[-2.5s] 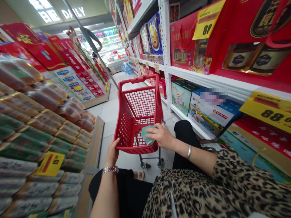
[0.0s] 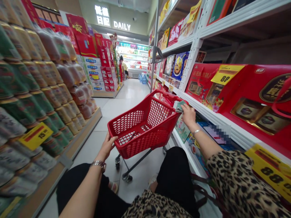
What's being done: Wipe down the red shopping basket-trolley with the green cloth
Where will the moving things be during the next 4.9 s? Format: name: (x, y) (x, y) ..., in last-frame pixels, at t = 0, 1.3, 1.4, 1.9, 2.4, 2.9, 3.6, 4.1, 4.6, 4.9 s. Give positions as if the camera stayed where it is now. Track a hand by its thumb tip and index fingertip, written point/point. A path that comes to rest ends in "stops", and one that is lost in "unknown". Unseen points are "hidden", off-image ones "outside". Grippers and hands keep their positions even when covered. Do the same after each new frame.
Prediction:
green cloth: (180, 107) (137, 145) (144, 142) (176, 126) (133, 157) (137, 151) (161, 137) (159, 136) (175, 132) (164, 134)
left hand: (118, 136)/(115, 129) (112, 139)/(109, 130) (112, 139)/(109, 130) (112, 139)/(109, 130) (112, 139)/(108, 131) (111, 139)/(108, 132) (112, 139)/(108, 131) (113, 139)/(110, 131) stops
right hand: (184, 112)/(179, 106) (140, 146)/(134, 145) (147, 143)/(140, 141) (181, 129)/(175, 125) (135, 158)/(129, 158) (139, 151)/(133, 150) (167, 139)/(159, 134) (163, 136)/(157, 131) (179, 137)/(176, 130) (167, 139)/(162, 132)

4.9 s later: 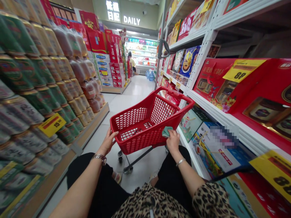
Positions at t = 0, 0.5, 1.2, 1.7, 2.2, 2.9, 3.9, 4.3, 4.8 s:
green cloth: (167, 131) (127, 158) (163, 138) (124, 155) (157, 142) (167, 131) (124, 142) (145, 129) (171, 113)
right hand: (170, 137)/(166, 130) (130, 159)/(125, 158) (167, 140)/(162, 135) (126, 158)/(124, 157) (160, 142)/(155, 140) (171, 137)/(167, 129) (126, 146)/(123, 143) (149, 132)/(143, 127) (176, 114)/(170, 112)

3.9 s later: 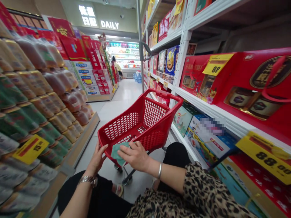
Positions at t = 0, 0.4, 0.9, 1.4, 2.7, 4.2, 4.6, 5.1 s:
red shopping basket-trolley: (140, 128) (139, 130) (139, 129) (139, 129) (133, 132) (148, 122) (146, 119) (139, 120)
green cloth: (119, 151) (139, 134) (163, 113) (172, 103) (146, 123) (150, 129) (154, 124) (152, 124)
right hand: (122, 156)/(118, 153) (143, 136)/(137, 132) (167, 114)/(162, 112) (176, 101)/(172, 102) (149, 126)/(147, 125) (151, 130)/(149, 129) (157, 125)/(153, 123) (154, 124)/(150, 124)

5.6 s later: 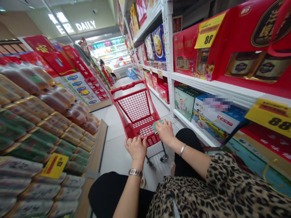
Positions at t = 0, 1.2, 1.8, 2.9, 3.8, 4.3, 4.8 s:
red shopping basket-trolley: (140, 119) (132, 121) (130, 122) (127, 126) (120, 134) (122, 135) (123, 136)
green cloth: (157, 126) (160, 125) (159, 131) (163, 128) (152, 113) (130, 108) (126, 108)
left hand: (144, 137)/(141, 136) (142, 135)/(139, 128) (141, 131)/(140, 131) (145, 134)/(142, 133) (136, 140)/(133, 135) (77, 150)/(83, 149) (90, 148)/(98, 151)
right hand: (158, 127)/(155, 129) (164, 125)/(159, 125) (163, 131)/(157, 130) (166, 127)/(163, 130) (153, 113)/(153, 114) (133, 109)/(130, 110) (129, 110)/(126, 110)

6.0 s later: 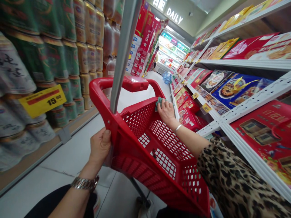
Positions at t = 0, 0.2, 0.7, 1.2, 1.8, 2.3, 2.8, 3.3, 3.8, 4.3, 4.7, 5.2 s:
red shopping basket-trolley: (150, 144) (150, 144) (148, 142) (149, 143) (148, 143) (148, 145) (148, 143) (147, 143) (145, 141) (149, 140) stops
green cloth: (159, 104) (157, 111) (153, 124) (153, 132) (161, 144) (182, 159) (195, 161) (198, 162) (195, 157) (169, 121) (166, 122) (178, 140)
left hand: (111, 127)/(110, 137) (111, 129)/(110, 138) (111, 128)/(111, 136) (111, 129)/(112, 137) (111, 129)/(108, 138) (111, 128)/(106, 138) (111, 126)/(108, 137) (110, 127)/(106, 140) (109, 129)/(105, 141) (113, 130)/(109, 142) stops
right hand: (159, 108)/(157, 103) (157, 115)/(155, 110) (151, 129)/(150, 127) (152, 138)/(152, 139) (162, 150)/(162, 151) (183, 162)/(184, 165) (199, 163)/(197, 166) (206, 170)/(196, 162) (203, 163)/(194, 157) (170, 126)/(168, 124) (166, 127)/(165, 126) (180, 147)/(179, 147)

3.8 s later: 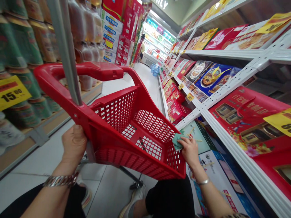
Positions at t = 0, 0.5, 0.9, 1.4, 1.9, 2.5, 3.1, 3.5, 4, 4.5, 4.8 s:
green cloth: (178, 141) (153, 112) (150, 112) (163, 129) (173, 142) (174, 154) (175, 160) (174, 160) (153, 115) (158, 119) (165, 127)
left hand: (82, 122)/(82, 135) (87, 122)/(86, 136) (87, 123)/(86, 136) (89, 124)/(86, 136) (87, 125)/(86, 137) (88, 124)/(86, 136) (88, 126)/(85, 137) (88, 126)/(86, 137) stops
right hand: (184, 146)/(177, 141) (154, 115)/(152, 114) (151, 117)/(150, 117) (165, 134)/(164, 134) (177, 144)/(175, 146) (180, 156)/(174, 157) (184, 169)/(170, 165) (183, 169)/(171, 164) (157, 121)/(152, 119) (160, 126)/(156, 124) (167, 132)/(163, 131)

